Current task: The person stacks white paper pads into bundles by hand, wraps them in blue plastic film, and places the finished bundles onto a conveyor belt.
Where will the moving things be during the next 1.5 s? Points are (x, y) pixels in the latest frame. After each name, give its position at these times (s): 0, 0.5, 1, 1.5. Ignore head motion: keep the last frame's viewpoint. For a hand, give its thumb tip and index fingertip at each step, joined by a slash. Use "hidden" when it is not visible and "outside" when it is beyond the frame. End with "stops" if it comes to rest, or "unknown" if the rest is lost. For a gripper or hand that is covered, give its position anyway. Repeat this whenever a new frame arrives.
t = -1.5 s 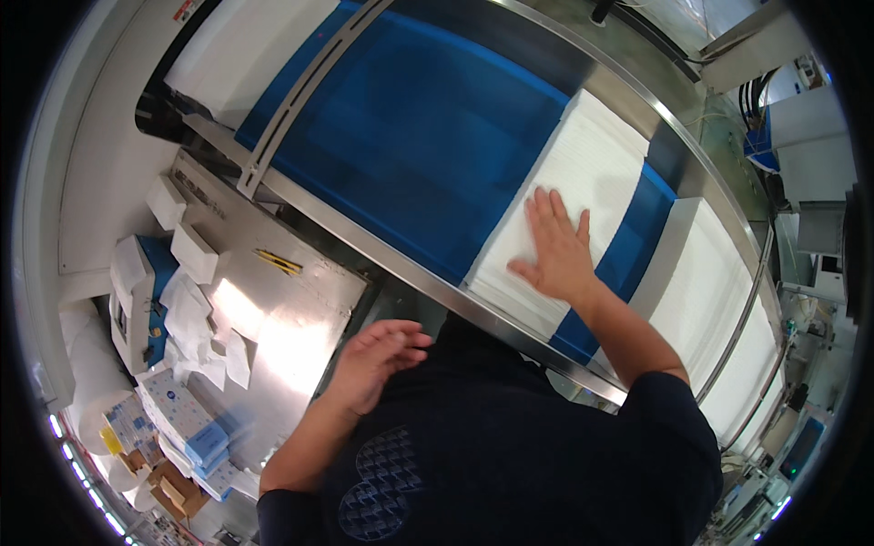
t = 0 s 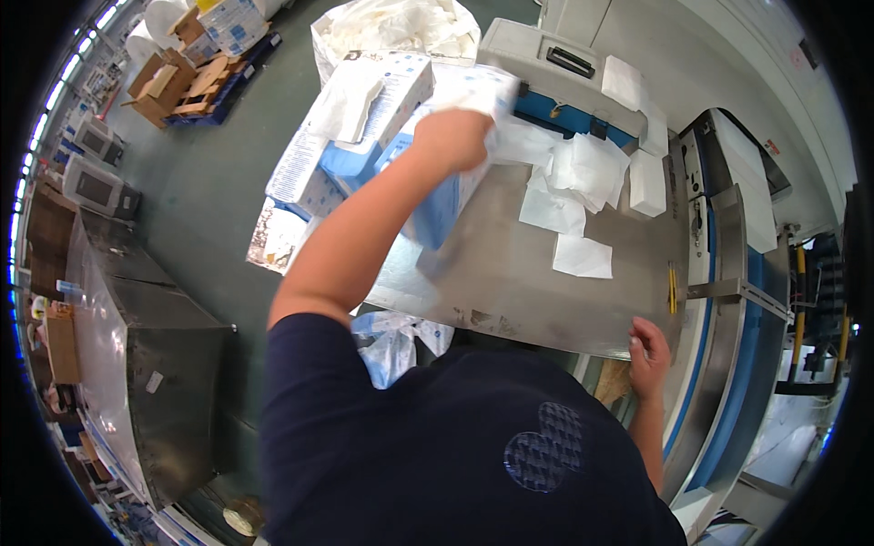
blue and white plastic-wrapped pack of paper pads: (451, 153) (522, 275) (503, 346) (494, 290)
left hand: (469, 152)/(477, 147) (488, 315)/(486, 299) (497, 311)/(489, 293) (512, 332)/(488, 332)
right hand: (643, 339)/(645, 322) (580, 312)/(589, 285) (508, 268)/(477, 250) (521, 184)/(523, 187)

